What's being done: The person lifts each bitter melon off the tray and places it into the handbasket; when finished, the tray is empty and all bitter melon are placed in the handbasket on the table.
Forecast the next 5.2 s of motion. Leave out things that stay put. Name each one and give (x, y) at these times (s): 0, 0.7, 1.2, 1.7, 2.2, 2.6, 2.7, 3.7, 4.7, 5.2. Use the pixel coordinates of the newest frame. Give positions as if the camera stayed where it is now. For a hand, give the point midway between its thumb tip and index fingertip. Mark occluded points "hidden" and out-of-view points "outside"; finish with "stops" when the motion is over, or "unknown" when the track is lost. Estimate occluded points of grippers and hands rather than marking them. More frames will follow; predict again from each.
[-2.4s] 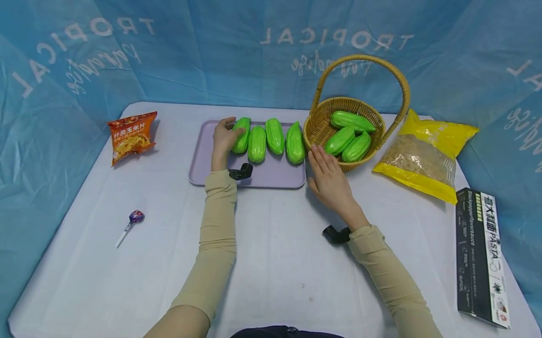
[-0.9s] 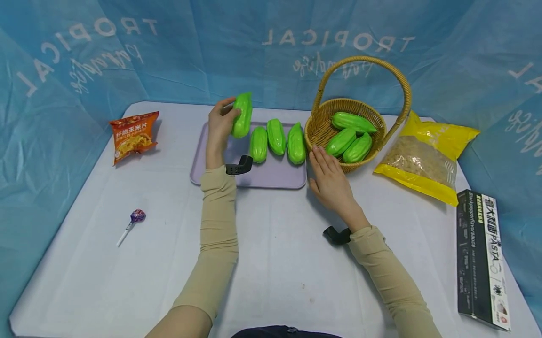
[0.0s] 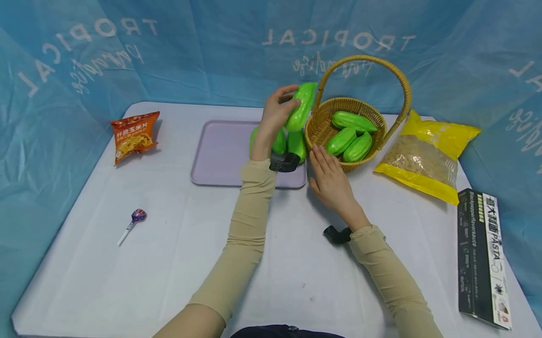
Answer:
green bitter melon: (301, 106) (329, 112) (335, 118) (330, 128) (328, 132) stops
left hand: (293, 95) (325, 99) (333, 105) (332, 116) (336, 107) (341, 99) (340, 98) (307, 92) (260, 100) (244, 118)

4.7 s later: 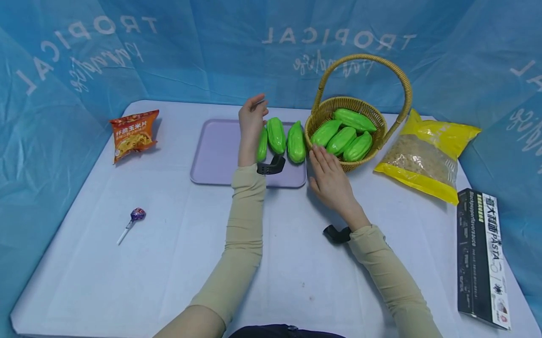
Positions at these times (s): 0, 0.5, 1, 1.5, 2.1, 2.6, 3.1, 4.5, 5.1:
green bitter melon: (262, 145) (262, 145) (262, 145) (261, 143) (257, 138) (269, 127) (299, 123) (346, 123) (351, 133)
left hand: (260, 99) (243, 117) (249, 124) (256, 131) (250, 126) (261, 115) (292, 109) (345, 108) (348, 118)

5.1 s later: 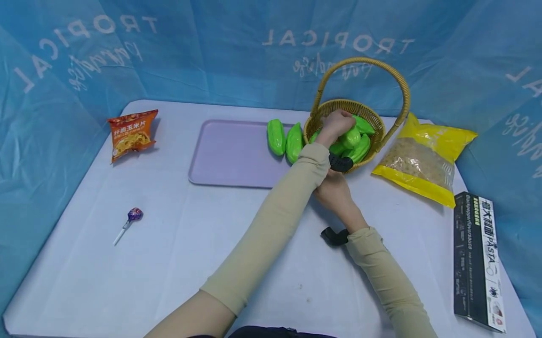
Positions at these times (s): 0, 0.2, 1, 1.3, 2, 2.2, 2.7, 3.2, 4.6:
green bitter melon: (350, 135) (358, 136) (363, 130) stops
green bitter melon: (276, 137) (276, 137) (276, 137) (276, 137) (276, 137) (276, 137) (276, 137) (276, 137) (279, 125)
left hand: (346, 120) (348, 118) (347, 108) (347, 91) (300, 82) (289, 88) (272, 104) (268, 116) (267, 113)
right hand: (309, 181) (309, 182) (303, 171) (304, 169) stops

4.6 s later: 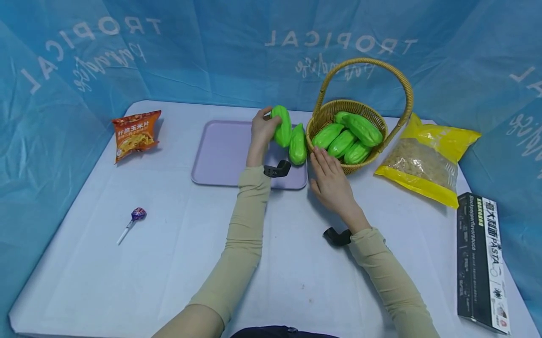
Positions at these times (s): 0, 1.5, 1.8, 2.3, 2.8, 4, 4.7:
green bitter melon: (282, 126) (342, 122) (346, 127) (346, 132) (355, 138) (345, 134) (345, 134)
left hand: (269, 114) (333, 106) (337, 111) (338, 114) (343, 115) (346, 95) (333, 80)

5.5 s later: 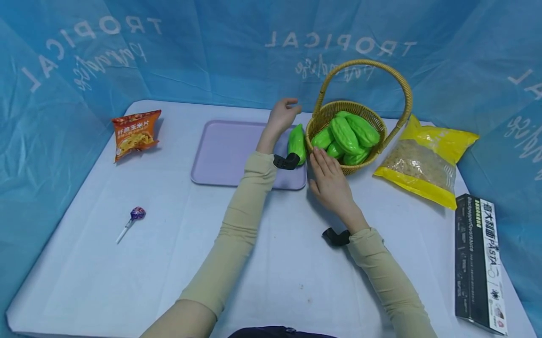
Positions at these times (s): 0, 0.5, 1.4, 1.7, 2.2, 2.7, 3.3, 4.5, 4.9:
green bitter melon: (296, 145) (296, 145) (297, 145) (296, 145) (293, 131) (313, 128) (331, 128) (331, 130) (333, 140)
left hand: (295, 104) (290, 125) (294, 135) (291, 134) (285, 120) (303, 115) (324, 114) (328, 113) (333, 112)

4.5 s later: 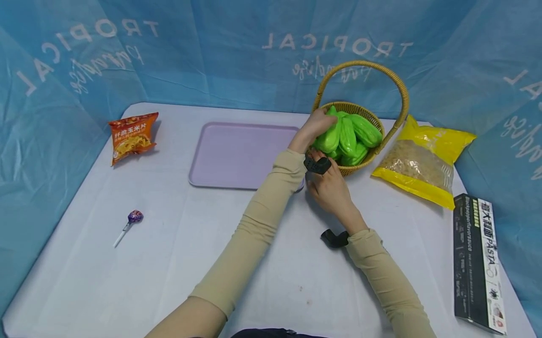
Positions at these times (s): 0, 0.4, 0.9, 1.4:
green bitter melon: (329, 131) (330, 141) (334, 144) (329, 143)
left hand: (325, 114) (330, 113) (334, 112) (343, 102)

